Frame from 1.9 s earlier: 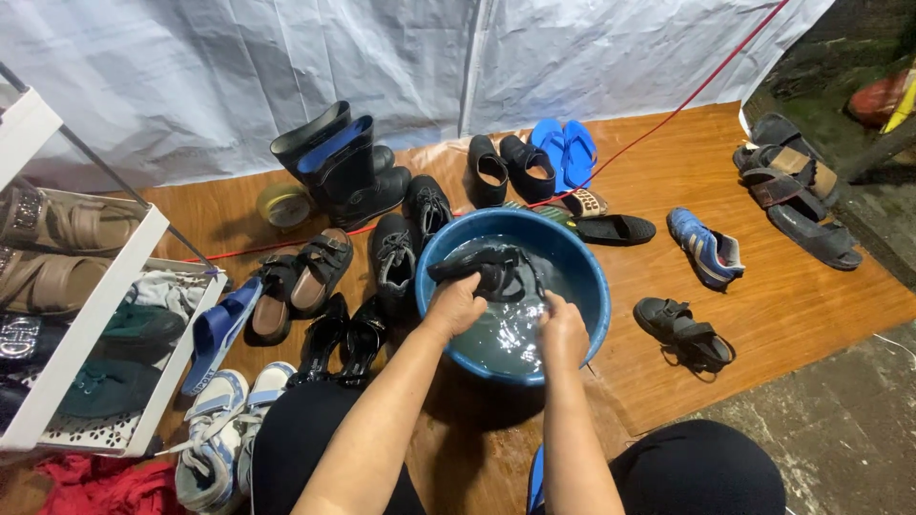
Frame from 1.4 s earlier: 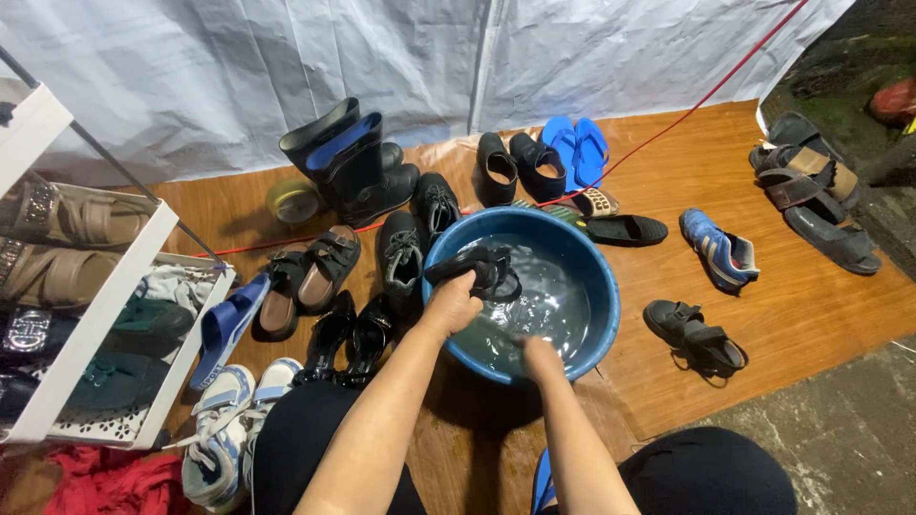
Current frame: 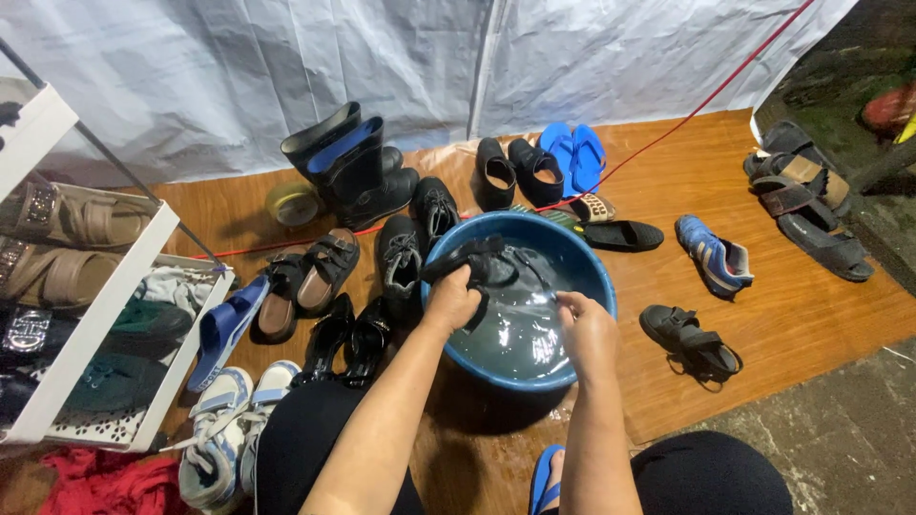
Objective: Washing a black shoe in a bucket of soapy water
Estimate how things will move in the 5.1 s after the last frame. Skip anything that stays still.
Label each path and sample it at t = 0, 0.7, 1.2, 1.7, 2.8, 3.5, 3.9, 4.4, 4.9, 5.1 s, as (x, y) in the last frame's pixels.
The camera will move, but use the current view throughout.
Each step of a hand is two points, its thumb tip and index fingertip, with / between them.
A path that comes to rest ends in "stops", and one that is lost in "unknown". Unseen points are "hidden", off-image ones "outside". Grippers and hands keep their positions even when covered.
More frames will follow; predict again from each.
dark toothbrush-style scrub brush: (537, 278) (499, 268) (534, 264) (542, 276) (492, 288) (523, 290) (534, 273) (545, 290) (531, 290) (525, 291)
right hand: (561, 312)/(555, 297) (514, 305)/(509, 292) (542, 304)/(541, 289) (548, 309)/(549, 297) (504, 311)/(504, 301) (530, 311)/(530, 304) (540, 307)/(541, 300) (547, 321)/(549, 314) (544, 347)/(543, 349) (540, 349)/(535, 337)

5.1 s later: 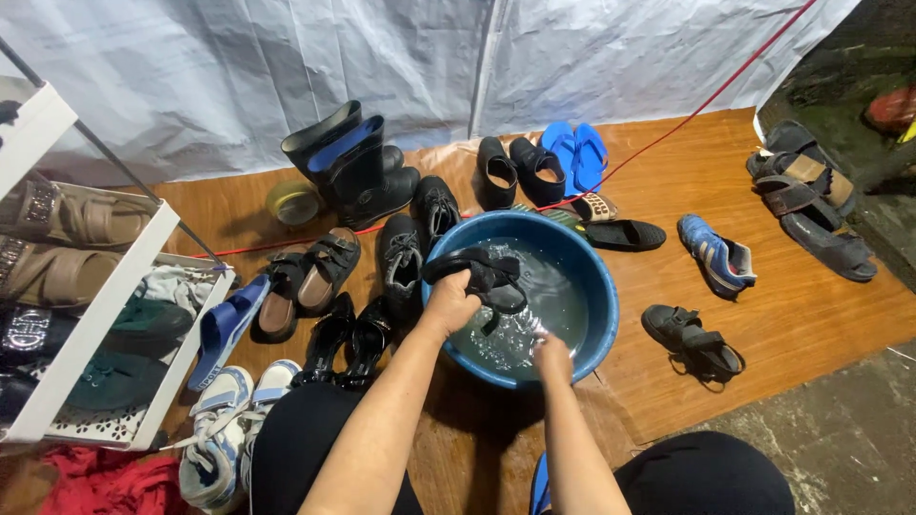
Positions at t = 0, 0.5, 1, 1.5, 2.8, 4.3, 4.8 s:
dark toothbrush-style scrub brush: (525, 291) (509, 291) (529, 289) (524, 290) (539, 302) (539, 267) (535, 281)
left hand: (473, 302)/(476, 295) (474, 303)/(478, 286) (481, 303)/(488, 277) (482, 303)/(486, 279) (472, 301)/(472, 290) (476, 293)/(476, 282) (482, 292)/(470, 264)
right hand: (540, 349)/(535, 337) (510, 316)/(510, 308) (533, 313)/(535, 308) (531, 315)/(533, 309) (554, 329)/(548, 319) (550, 313)/(549, 289) (543, 322)/(543, 298)

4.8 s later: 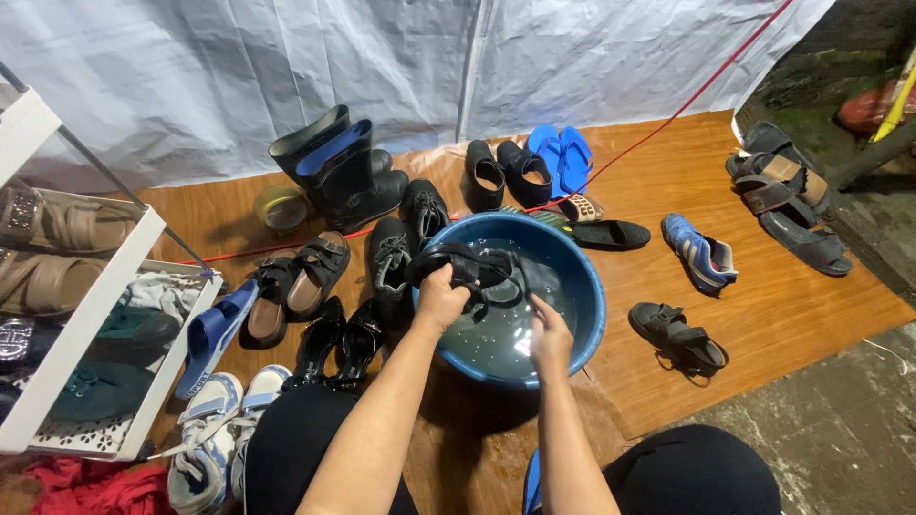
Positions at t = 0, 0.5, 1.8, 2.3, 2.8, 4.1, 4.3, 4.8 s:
black strappy sandal: (467, 270) (462, 269) (459, 281) (449, 279) (453, 280) (468, 281) stops
dark toothbrush-style scrub brush: (524, 280) (521, 282) (523, 307) (513, 310) (493, 300) (526, 290) (523, 301) (520, 305)
left hand: (471, 291)/(460, 265) (462, 290)/(462, 278) (452, 269)/(435, 268) (430, 250)/(425, 263) (419, 247)/(419, 262) (430, 254)/(424, 271) (437, 252)/(430, 263) (444, 255)/(445, 267)
right hand: (532, 320)/(532, 296) (529, 319)/(528, 298) (530, 334)/(529, 316) (532, 342)/(525, 329) (519, 329)/(507, 313) (533, 325)/(530, 308) (538, 327)/(531, 311) (525, 330)/(522, 312)

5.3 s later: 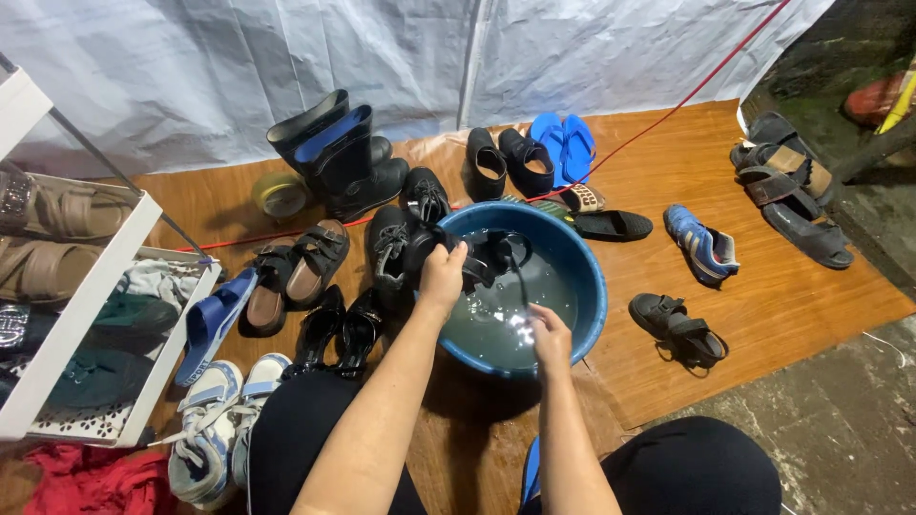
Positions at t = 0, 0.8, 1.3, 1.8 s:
left hand: (465, 247)/(459, 264) (478, 296)/(477, 293) (482, 296)/(486, 290) unknown
right hand: (530, 323)/(529, 305) (542, 326)/(537, 315) (522, 313)/(519, 302) (542, 308)/(539, 292)

